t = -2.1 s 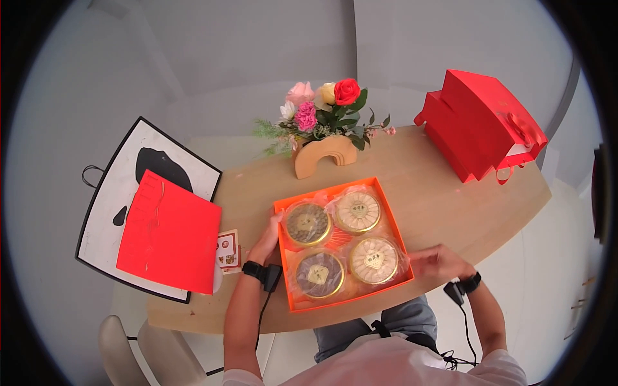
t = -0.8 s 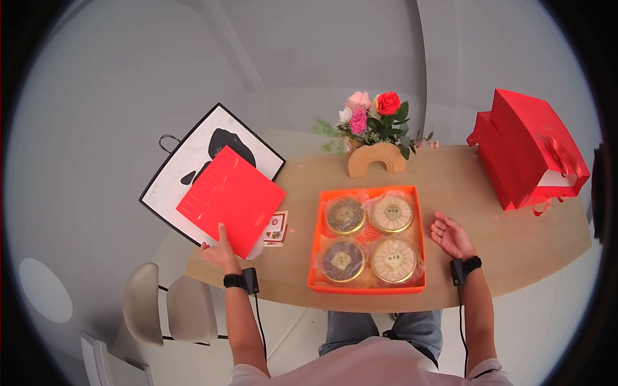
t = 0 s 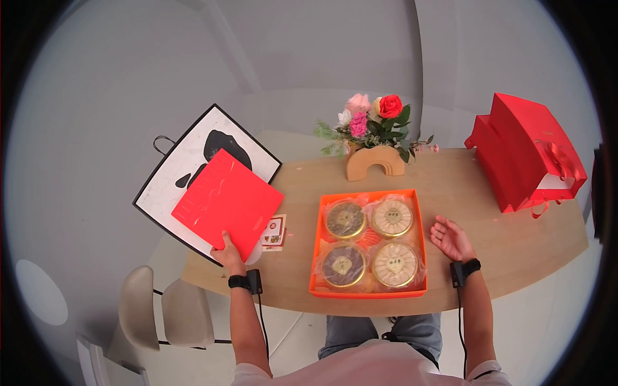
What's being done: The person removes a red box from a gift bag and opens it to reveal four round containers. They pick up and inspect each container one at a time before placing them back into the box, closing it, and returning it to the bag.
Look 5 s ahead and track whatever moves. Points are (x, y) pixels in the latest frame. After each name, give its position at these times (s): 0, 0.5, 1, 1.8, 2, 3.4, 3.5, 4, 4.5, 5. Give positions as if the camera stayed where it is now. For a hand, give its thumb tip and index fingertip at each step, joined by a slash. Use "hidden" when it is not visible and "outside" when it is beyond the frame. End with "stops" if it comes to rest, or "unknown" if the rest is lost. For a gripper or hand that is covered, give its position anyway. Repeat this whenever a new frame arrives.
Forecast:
red box lid with HEALTH lettering: (228, 204) (228, 199) (229, 187) (371, 240) (371, 239) (373, 241) (375, 241) (384, 241) stops
left hand: (224, 229)/(220, 240) (225, 229)/(221, 239) (205, 240)/(209, 230) (305, 246)/(317, 241) (307, 245)/(317, 240) (315, 245)/(326, 244) (318, 246)/(329, 245) (327, 248)/(335, 243) (316, 237)/(328, 230) (321, 241)/(326, 229)
right hand: (447, 219)/(438, 217) (448, 218)/(438, 217) (447, 219)/(439, 219) (432, 244)/(422, 226) (430, 246)/(422, 227) (428, 242)/(417, 233) (430, 242)/(419, 232) (437, 243)/(427, 234) (444, 238)/(429, 227) (442, 246)/(431, 228)

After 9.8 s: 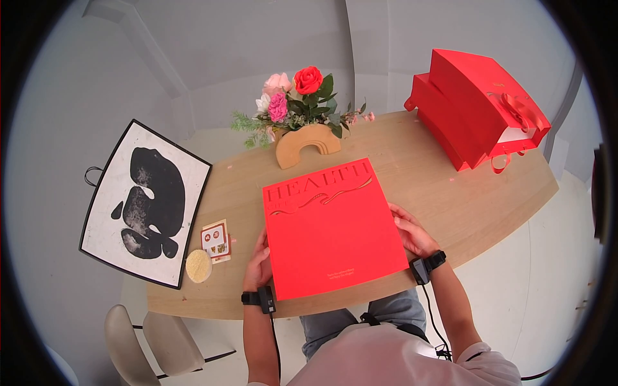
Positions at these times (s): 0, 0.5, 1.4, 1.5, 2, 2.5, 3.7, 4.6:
red box lid with HEALTH lettering: (331, 230) (332, 230) (331, 230) (331, 230) (331, 229) (332, 230) (329, 269) (323, 281)

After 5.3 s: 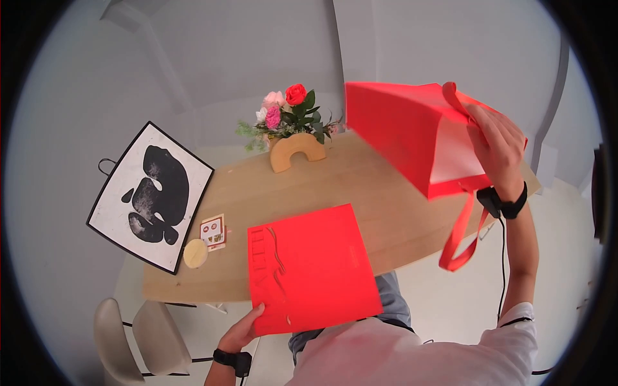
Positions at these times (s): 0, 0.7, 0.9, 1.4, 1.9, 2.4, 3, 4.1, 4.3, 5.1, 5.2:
red box lid with HEALTH lettering: (311, 270) (309, 288) (283, 294) (258, 293) (258, 293) (246, 303) (275, 302) (268, 289) (269, 287) (270, 288) (267, 294)
red gift bag with ribbon handles: (425, 133) (390, 214) (355, 221) (349, 211) (350, 204) (360, 201) (336, 201) (322, 200) (323, 199) (329, 211) (329, 216)
left hand: (261, 303)/(270, 302) (258, 304)/(275, 296) (235, 319)/(252, 308) (223, 332)/(239, 320) (214, 316)/(226, 303) (202, 339)/(211, 318) (217, 335)/(226, 313) (223, 315)/(234, 297) (226, 312)/(238, 295) (235, 307)/(246, 291) (236, 306)/(246, 290)
right hand: (473, 119)/(470, 104) (443, 164)/(438, 148) (413, 192)/(393, 174) (342, 240)/(329, 225) (362, 234)/(350, 210) (370, 240)/(358, 211) (326, 227)/(333, 223) (334, 279)/(311, 234) (333, 279)/(307, 242) (366, 162)/(370, 155) (367, 165)/(367, 170)

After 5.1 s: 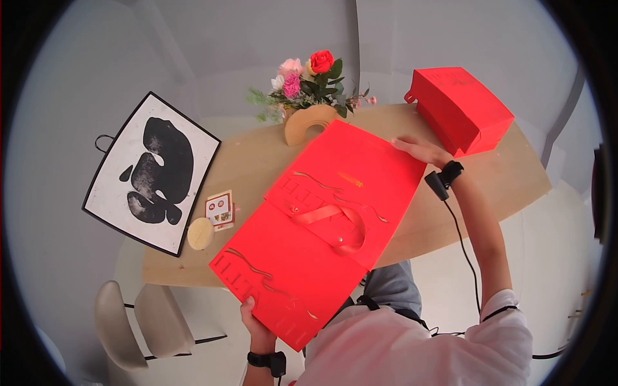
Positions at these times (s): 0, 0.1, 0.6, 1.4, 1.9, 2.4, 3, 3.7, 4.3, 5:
red box lid with HEALTH lettering: (286, 277) (283, 284) (241, 265) (362, 146) (372, 141) (367, 153) (368, 156) (365, 160) (365, 162) (335, 167)
orange-red box base: hidden hidden hidden (345, 114) (359, 114) (351, 126) (352, 130) (352, 135) (354, 141) (326, 144)
red gift bag with ribbon handles: (346, 190) (346, 195) (319, 236) (362, 196) (366, 192) (352, 203) (351, 208) (346, 210) (348, 205) (338, 210)
left hand: (248, 299)/(259, 279) (249, 298)/(259, 278) (248, 274)/(258, 256) (343, 186)/(312, 116) (345, 189)/(336, 120) (341, 195)/(335, 120) (343, 206)/(333, 121) (332, 204)/(328, 126) (334, 206)/(330, 136) (301, 208)/(299, 154)
right hand: (395, 142)/(398, 135) (397, 145)/(393, 150) (389, 192)/(379, 202) (357, 240)/(346, 245) (390, 219)/(383, 212) (410, 180)/(367, 109) (410, 171)/(367, 112) (408, 174)/(367, 116) (405, 173)/(368, 125) (377, 187)/(354, 125)

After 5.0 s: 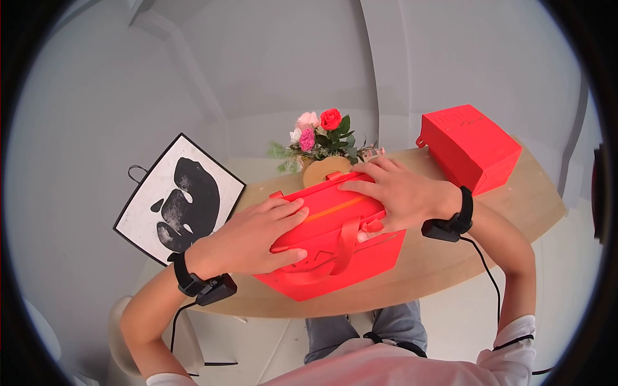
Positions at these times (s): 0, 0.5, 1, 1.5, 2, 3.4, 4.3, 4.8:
red box lid with HEALTH lettering: (326, 224) (294, 238) (294, 238) (294, 238) (294, 238) (282, 210) (329, 189) (346, 177)
orange-red box base: (322, 205) (291, 218) (291, 218) (291, 218) (291, 218) (277, 191) (311, 172) (322, 161)
red gift bag with ribbon handles: (331, 258) (316, 261) (318, 261) (318, 263) (324, 263) (301, 249) (329, 234) (337, 226)
left hand: (299, 255)/(302, 211) (241, 274)/(246, 207) (293, 258)/(284, 184) (265, 174)/(267, 144) (295, 180)/(300, 177) (229, 95)/(242, 99) (231, 43)/(229, 40) (232, 29)/(229, 21)
right hand: (366, 239)/(350, 185) (363, 242)/(332, 182) (329, 204)/(314, 163) (321, 135)/(318, 126) (273, 159)/(261, 116) (365, 236)/(353, 146) (381, 281)/(373, 252) (348, 293)/(334, 274)

